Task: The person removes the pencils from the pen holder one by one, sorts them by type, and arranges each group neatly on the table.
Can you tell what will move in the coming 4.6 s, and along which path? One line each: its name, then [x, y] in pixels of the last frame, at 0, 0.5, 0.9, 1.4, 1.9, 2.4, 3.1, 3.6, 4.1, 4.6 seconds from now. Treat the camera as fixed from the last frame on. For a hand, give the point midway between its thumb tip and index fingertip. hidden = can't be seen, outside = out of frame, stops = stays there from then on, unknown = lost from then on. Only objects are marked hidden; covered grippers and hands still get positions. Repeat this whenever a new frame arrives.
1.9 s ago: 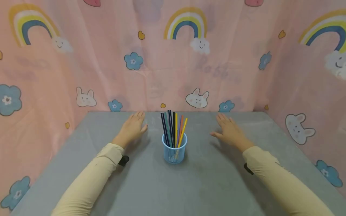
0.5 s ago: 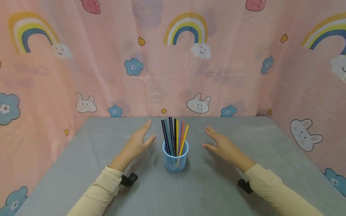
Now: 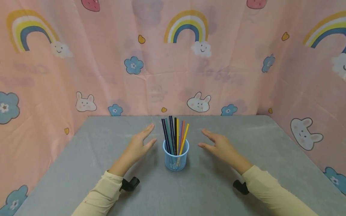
yellow pencil with blue eraser: [183, 144] [183, 144] [183, 144] [183, 144] [183, 144] [183, 144] [183, 144] [183, 144] [183, 144] [187, 137]
left hand: [160, 132] [162, 134] [165, 138] [168, 140] [170, 141] stops
right hand: [205, 137] [201, 138] [198, 139] [196, 138] [192, 134] [192, 133] [191, 131] [191, 131] [191, 131] [196, 123]

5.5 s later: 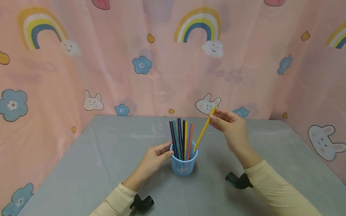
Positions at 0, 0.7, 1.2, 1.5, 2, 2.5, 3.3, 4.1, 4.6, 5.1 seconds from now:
yellow pencil with blue eraser: [205, 128] [215, 125] [213, 141] [212, 144] [211, 151] [210, 155] [209, 160] [208, 160] stops
right hand: [215, 113] [224, 109] [219, 121] [216, 125] [214, 131] [212, 136] [211, 141] [209, 143] [210, 146] [209, 146]

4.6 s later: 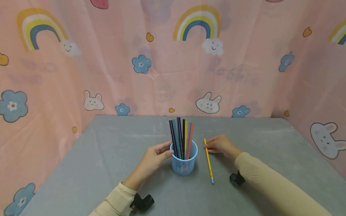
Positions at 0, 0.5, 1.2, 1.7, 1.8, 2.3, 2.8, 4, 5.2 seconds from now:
orange pencil with yellow eraser: [190, 143] [190, 143] [190, 143] [190, 143] [190, 143] [190, 143] [191, 143] [192, 139] [193, 129]
right hand: [210, 145] [210, 145] [209, 132] [206, 127] [206, 128] [202, 130] [196, 131] [197, 127] [198, 112]

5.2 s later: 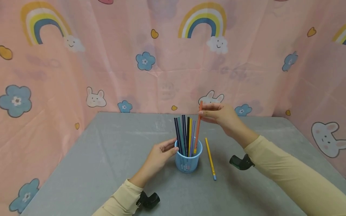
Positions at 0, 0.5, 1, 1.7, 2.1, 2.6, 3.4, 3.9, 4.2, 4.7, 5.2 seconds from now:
orange pencil with yellow eraser: [198, 127] [198, 127] [205, 122] [212, 125] [216, 131] [217, 138] [218, 149] [218, 153] [218, 154] stops
right hand: [203, 110] [203, 110] [210, 105] [215, 109] [217, 113] [218, 120] [219, 131] [218, 136] [217, 137] [217, 139] [216, 141]

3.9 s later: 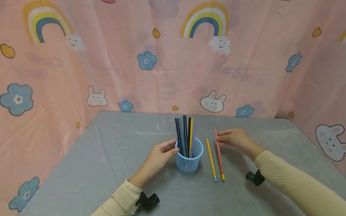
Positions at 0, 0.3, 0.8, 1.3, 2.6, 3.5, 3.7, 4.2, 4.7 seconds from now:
right hand: [220, 137] [219, 138] [218, 140] [218, 142] [218, 144] [210, 134] [207, 132] [201, 129] [198, 129]

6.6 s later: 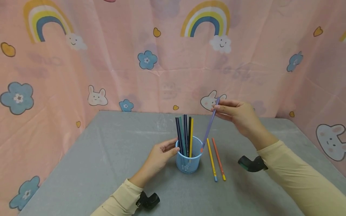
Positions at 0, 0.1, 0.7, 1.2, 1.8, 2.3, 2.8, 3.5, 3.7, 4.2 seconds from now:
purple pencil with orange eraser: [210, 125] [212, 124] [224, 129] [230, 136] [230, 143] [231, 147] [230, 152] [227, 160] stops
right hand: [218, 106] [220, 105] [232, 109] [233, 116] [232, 123] [229, 128] [229, 133] [224, 141] stops

